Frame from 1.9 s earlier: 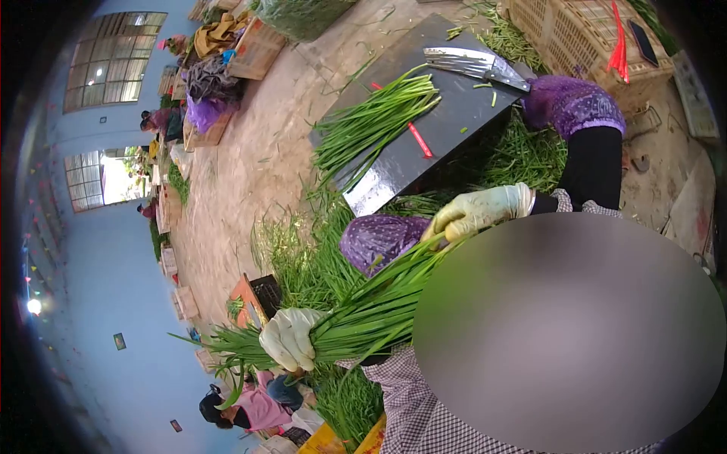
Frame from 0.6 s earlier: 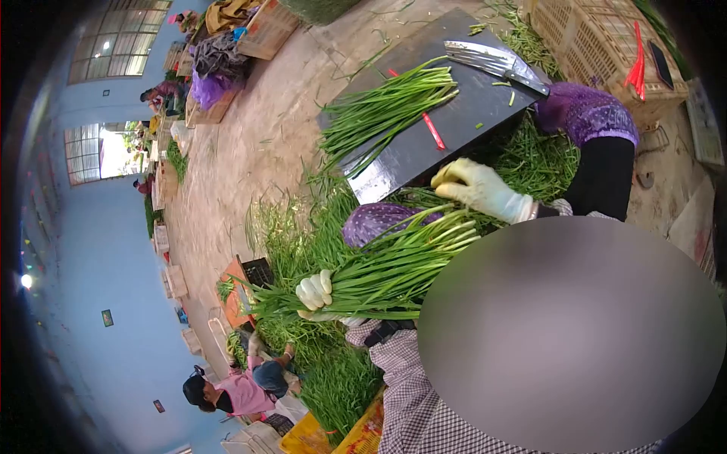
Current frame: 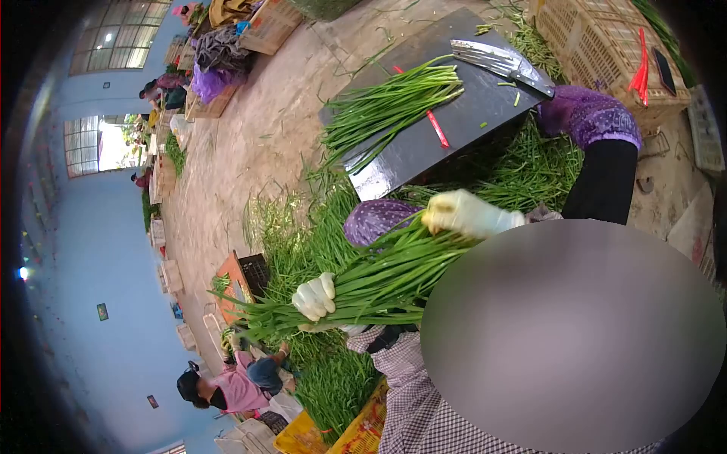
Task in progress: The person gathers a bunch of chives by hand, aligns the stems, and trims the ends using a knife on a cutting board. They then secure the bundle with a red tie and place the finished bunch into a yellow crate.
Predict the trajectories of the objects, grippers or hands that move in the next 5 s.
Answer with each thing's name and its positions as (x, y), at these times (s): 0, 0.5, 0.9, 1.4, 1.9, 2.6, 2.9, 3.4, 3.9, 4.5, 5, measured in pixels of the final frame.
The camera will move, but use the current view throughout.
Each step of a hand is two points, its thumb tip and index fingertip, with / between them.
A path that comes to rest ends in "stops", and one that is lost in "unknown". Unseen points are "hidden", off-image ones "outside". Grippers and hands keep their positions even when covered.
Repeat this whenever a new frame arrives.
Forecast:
bunch of green chives: (378, 279) (379, 274) (378, 276) (381, 271) (375, 276) (377, 270) (381, 264) stops
left hand: (299, 327)/(316, 319) (300, 313)/(311, 311) (301, 319)/(314, 314) (306, 315)/(318, 316) (299, 317)/(312, 315) (305, 311)/(314, 312) (306, 304)/(319, 305) (310, 307)/(325, 308) (311, 307)/(323, 309) (313, 304)/(327, 307) (314, 311)/(325, 312)
right hand: (429, 218)/(434, 224) (497, 179)/(496, 192) (441, 230)/(441, 226) (508, 197)/(508, 190) (436, 226)/(444, 219) (435, 226)/(423, 220) (429, 210)/(420, 202) (502, 157)/(490, 158) (438, 213)/(426, 206) (441, 212)/(436, 203) (533, 130)/(522, 129)

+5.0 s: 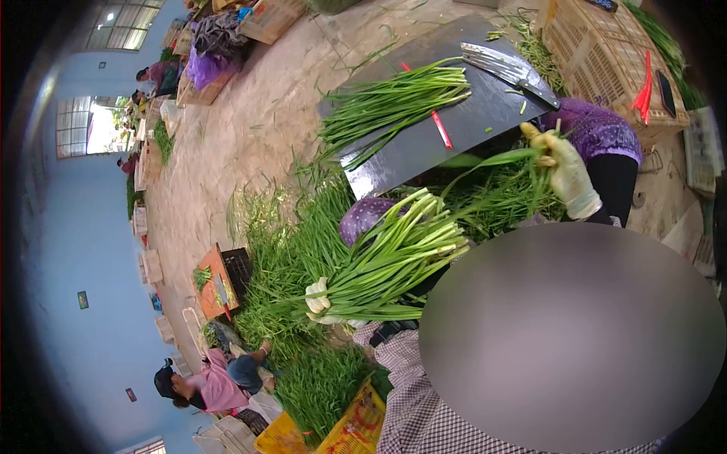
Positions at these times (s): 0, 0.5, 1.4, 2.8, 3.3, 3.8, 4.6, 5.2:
left hand: (306, 311)/(318, 312) (302, 313)/(315, 314) (301, 310)/(316, 313) (298, 308)/(314, 311) (301, 309)/(316, 310) (300, 307)/(316, 309) (297, 300)/(308, 297) (292, 294)/(299, 290)
right hand: (544, 139)/(534, 137) (445, 214)/(435, 211) (480, 168)/(479, 181) (440, 211)/(433, 209) (508, 139)/(503, 150) (437, 199)/(433, 185) (428, 224)/(426, 217) (450, 275)/(448, 272)

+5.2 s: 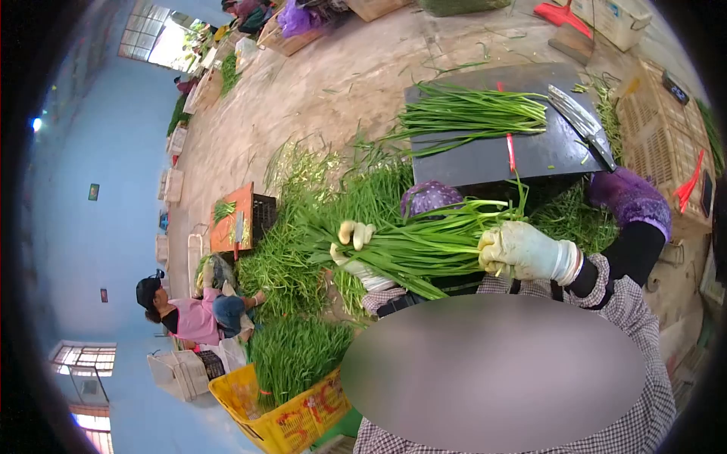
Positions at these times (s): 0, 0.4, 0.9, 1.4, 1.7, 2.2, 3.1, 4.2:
bunch of green chives: (418, 246) (422, 247) (422, 246) (434, 240) (439, 228) (434, 228) (441, 227) (432, 228)
left hand: (335, 242)/(344, 240) (328, 246)/(345, 250) (331, 242)/(343, 239) (344, 238)/(352, 240) (338, 235)/(351, 239) (340, 241)/(350, 244) (350, 241)/(362, 243) (342, 242)/(353, 241)
right hand: (493, 271)/(493, 267) (537, 198)/(526, 192) (450, 151)/(447, 150) (518, 256)/(504, 242) (506, 226)/(495, 215) (593, 191)/(583, 185) (524, 201)/(516, 205) (505, 188)/(508, 180)

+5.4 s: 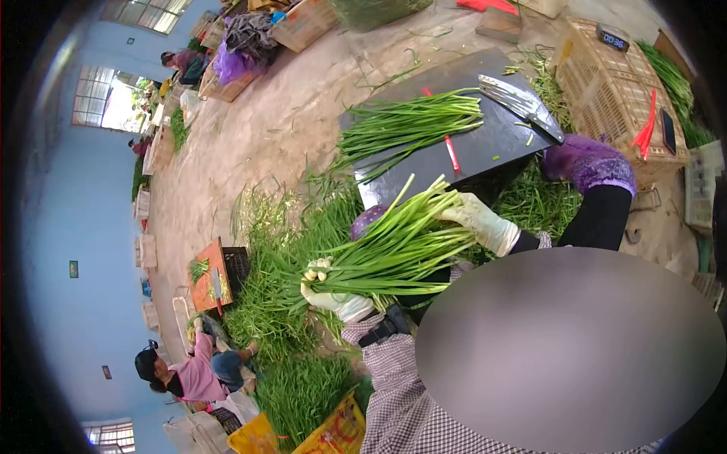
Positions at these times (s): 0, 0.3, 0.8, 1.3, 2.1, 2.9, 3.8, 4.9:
right hand: (442, 220)/(431, 214) (443, 216)/(438, 210) (519, 219)/(517, 208) (454, 218)/(450, 227) (435, 233)/(423, 230) (465, 215)/(461, 208) (528, 161)/(527, 168) (512, 182)/(506, 176)

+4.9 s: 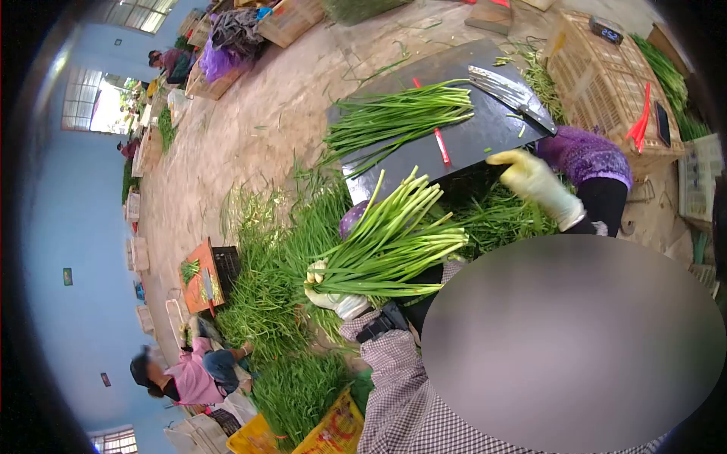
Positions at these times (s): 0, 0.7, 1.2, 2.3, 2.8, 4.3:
bunch of green chives: (382, 249) (380, 251) (372, 253) (379, 250) (376, 249) (361, 261)
left hand: (303, 283)/(312, 282) (301, 287)/(309, 286) (294, 285)/(300, 285) (303, 284)/(310, 283) (300, 286)/(307, 284) (290, 288)/(291, 278)
right hand: (506, 174)/(500, 169) (489, 222)/(488, 209) (425, 220)/(421, 211) (438, 215)/(438, 211) (460, 218)/(456, 209) (386, 221)/(383, 215)

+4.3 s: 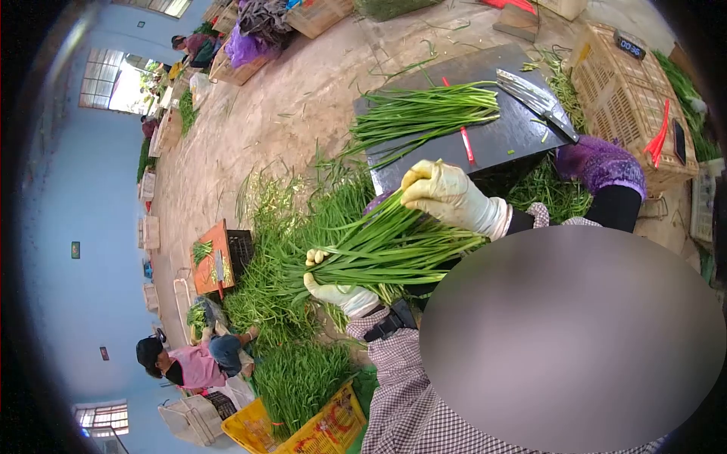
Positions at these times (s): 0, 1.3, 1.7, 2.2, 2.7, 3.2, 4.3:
left hand: (308, 271)/(311, 261) (302, 278)/(307, 270) (314, 273)/(319, 271) stops
right hand: (413, 209)/(411, 203) (422, 220)/(422, 229) (526, 218)/(522, 223) (458, 225)/(451, 224) (481, 238)/(476, 235) (470, 242)/(471, 233) (461, 226)/(460, 221)

